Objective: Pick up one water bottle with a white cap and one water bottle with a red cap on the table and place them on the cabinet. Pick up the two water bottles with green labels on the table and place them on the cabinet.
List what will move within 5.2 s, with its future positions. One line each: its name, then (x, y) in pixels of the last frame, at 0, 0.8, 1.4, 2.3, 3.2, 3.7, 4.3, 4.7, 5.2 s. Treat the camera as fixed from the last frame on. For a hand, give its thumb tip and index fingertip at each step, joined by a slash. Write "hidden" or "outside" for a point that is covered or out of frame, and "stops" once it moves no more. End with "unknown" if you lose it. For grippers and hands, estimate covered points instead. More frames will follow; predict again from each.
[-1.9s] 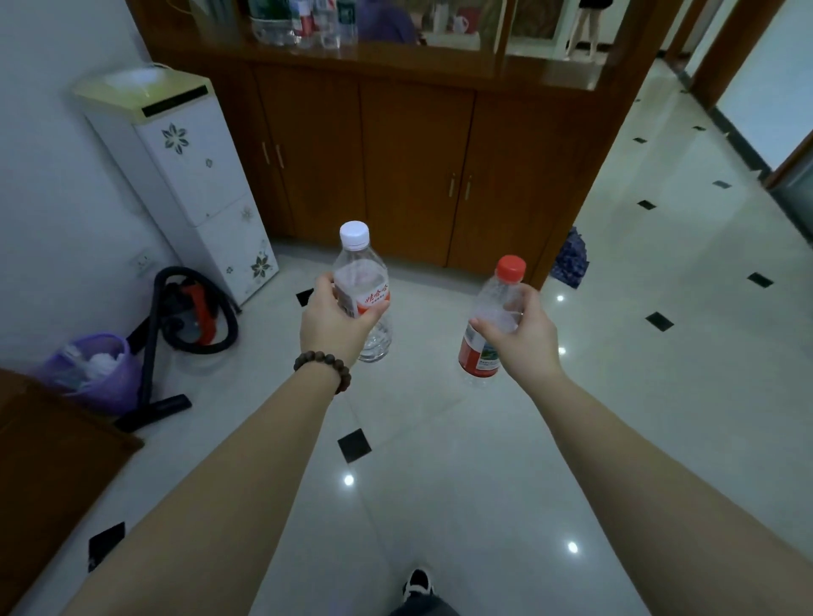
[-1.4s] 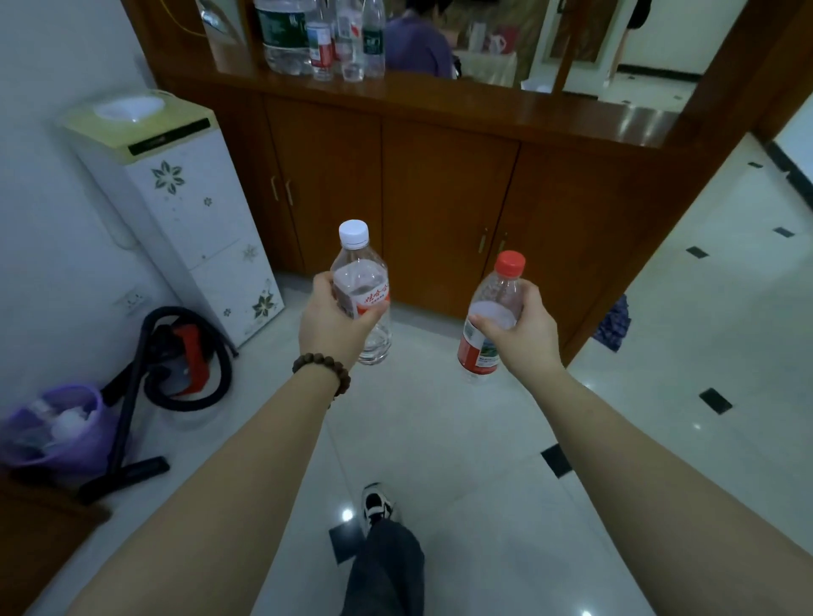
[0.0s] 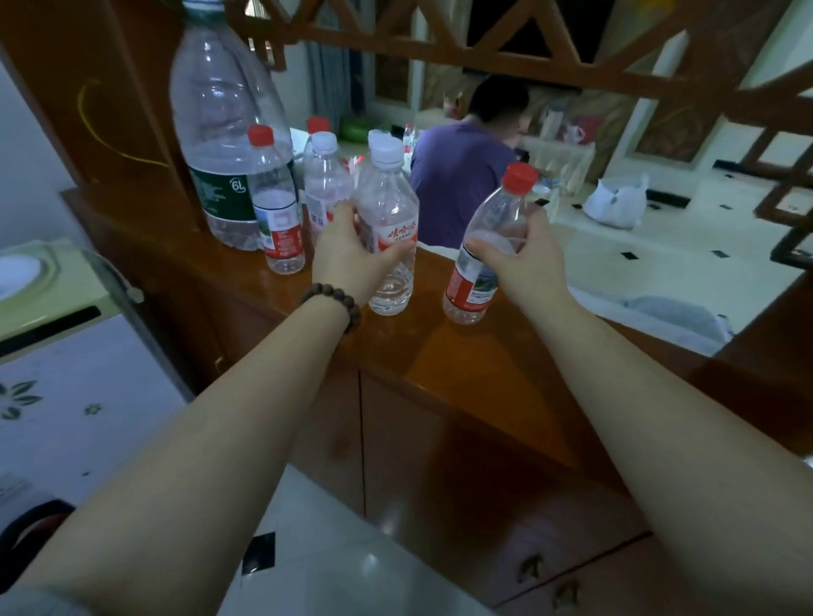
red-capped water bottle: (486, 246) (455, 231) (460, 237) (460, 237) hidden hidden hidden hidden hidden
left hand: (414, 241)/(374, 209) (414, 237)/(387, 211) (416, 271)/(378, 241) outside/(608, 598) unknown
right hand: (467, 236)/(502, 207) (435, 224)/(470, 199) (480, 255)/(516, 235) outside unknown

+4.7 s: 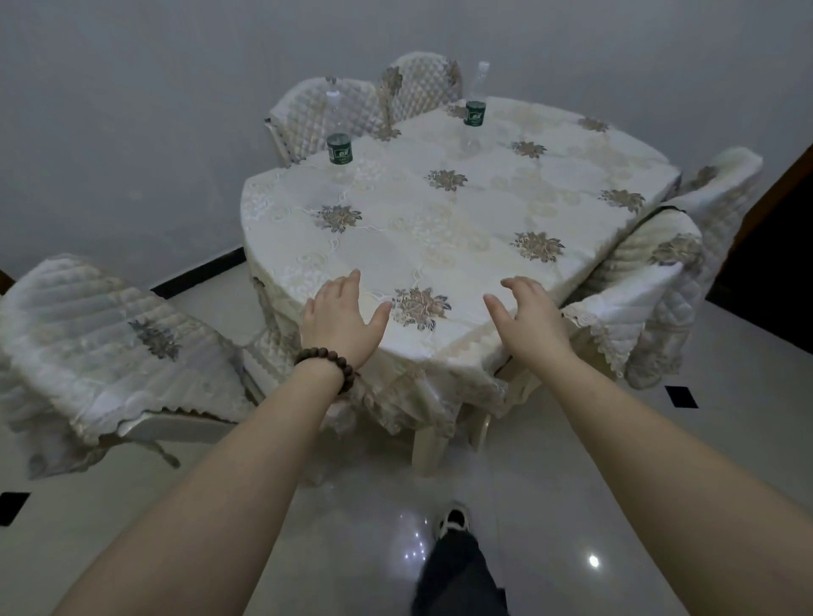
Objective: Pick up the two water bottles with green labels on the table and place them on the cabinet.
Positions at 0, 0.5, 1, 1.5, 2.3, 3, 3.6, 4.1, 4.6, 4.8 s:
small green-label water bottle: (338, 136) (338, 136) (338, 136) (336, 129) (423, 114) (430, 119) (422, 119) (491, 131) (639, 233) (711, 351)
small green-label water bottle: (476, 100) (476, 100) (476, 100) (476, 100) (476, 100) (476, 103) (476, 116) (549, 138) (745, 289) outside
left hand: (385, 298)/(353, 267) (394, 197)/(369, 180) (358, 155)/(334, 143) (355, 132)/(319, 120) (435, 117)/(418, 105) (440, 125)/(425, 111) (435, 121)/(417, 109) (503, 136)/(487, 119) (653, 248)/(643, 216) (723, 382)/(730, 326)
right hand: (488, 293)/(503, 281) (463, 196)/(473, 193) (426, 162)/(436, 161) (417, 144)/(428, 143) (461, 110)/(480, 106) (466, 95)/(488, 88) (464, 103)/(488, 98) (534, 123)/(570, 119) (721, 257)/(796, 272) outside

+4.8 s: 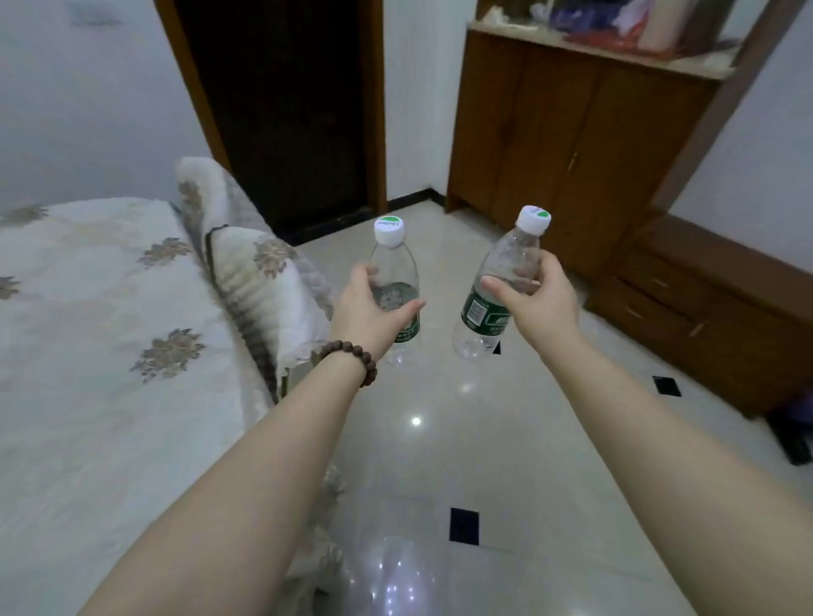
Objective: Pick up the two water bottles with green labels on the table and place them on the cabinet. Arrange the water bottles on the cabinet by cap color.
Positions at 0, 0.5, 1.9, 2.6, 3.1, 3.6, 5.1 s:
small green-label water bottle: (394, 290) (772, 414) outside hidden hidden hidden hidden
small green-label water bottle: (499, 283) outside hidden hidden hidden hidden hidden
left hand: (425, 297)/(381, 269) (812, 448)/(751, 381) outside unknown
right hand: (485, 278)/(518, 251) outside unknown

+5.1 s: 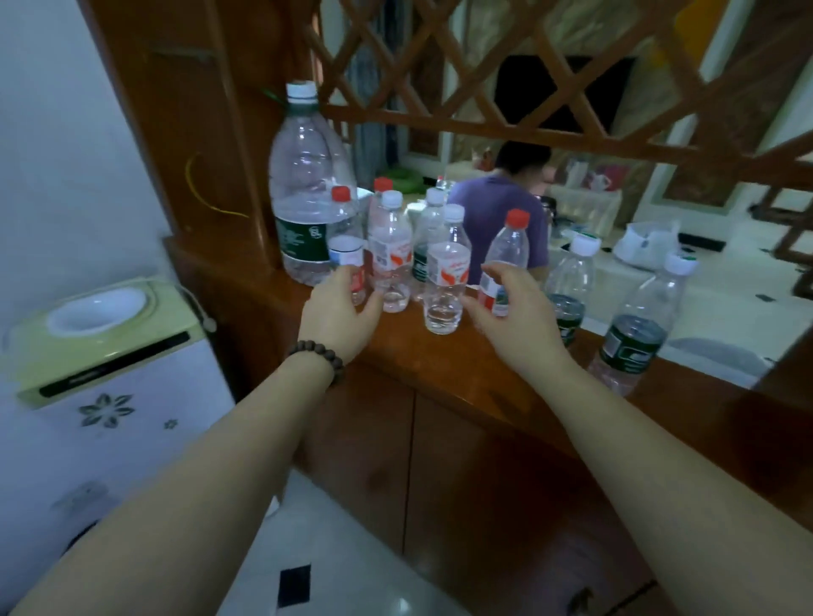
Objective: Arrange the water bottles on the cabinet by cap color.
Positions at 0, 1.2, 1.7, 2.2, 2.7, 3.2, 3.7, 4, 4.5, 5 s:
white-capped bottle with red and white label: (447, 271) (447, 271) (447, 271) (447, 271) (447, 271) (447, 271) (447, 271) (447, 271) (448, 270) (420, 260)
red-capped water bottle: (346, 246) (343, 233) (341, 230) (348, 233) stops
white-capped bottle with red and white label: (391, 253) (391, 253) (391, 253) (391, 253) (377, 248) (368, 247) (370, 242) (381, 236) stops
small green-label water bottle: (428, 248) (428, 248) (428, 248) (428, 248) (426, 244) (399, 237) (396, 231) (405, 219) stops
left hand: (382, 287)/(364, 273) (352, 200)/(353, 181) (347, 207)/(348, 177) (398, 193)/(397, 173) (384, 208)/(386, 188) (375, 211)/(377, 190) (376, 213)/(380, 184) (404, 188)/(405, 171) (461, 240)/(462, 202) (434, 216)/(426, 192)
right hand: (462, 295)/(481, 260) (375, 188)/(379, 181) (362, 197)/(364, 182) (404, 179)/(405, 165) (423, 208)/(427, 194) (394, 202)/(397, 190) (395, 201)/(387, 176) (423, 190)/(419, 178) (498, 226)/(501, 196) (486, 218)/(492, 200)

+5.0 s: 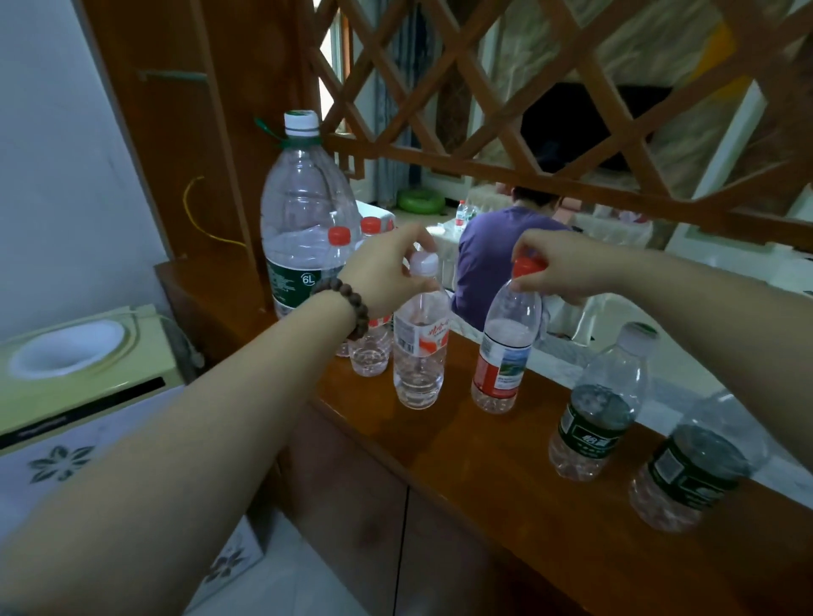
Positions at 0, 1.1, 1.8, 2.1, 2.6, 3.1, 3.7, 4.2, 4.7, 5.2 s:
white-capped bottle with red and white label: (420, 333) (401, 325) stops
red-capped water bottle: (507, 338) (434, 303) (448, 290) stops
small green-label water bottle: (601, 404) (601, 404) (601, 404) (601, 404) (594, 403) (475, 349) (437, 344) stops
small green-label water bottle: (699, 462) (699, 462) (699, 462) (699, 462) (705, 448) (541, 355) (473, 328) stops
left hand: (440, 281)/(432, 251) (413, 281)/(409, 249) (425, 253)/(424, 227) (572, 309)/(563, 249) (654, 390)/(635, 324) (511, 325)/(489, 272) (458, 320)/(434, 264) (460, 320)/(430, 261) (438, 328)/(364, 270) (445, 362)/(363, 318)
right hand: (505, 286)/(514, 261) (424, 267)/(423, 244) (455, 265)/(451, 229) (589, 277)/(585, 246) (724, 400)/(729, 350) (541, 307)/(565, 277) (459, 289)/(466, 258) (462, 287)/(466, 247) (468, 292)/(496, 232) (446, 375)/(468, 325)

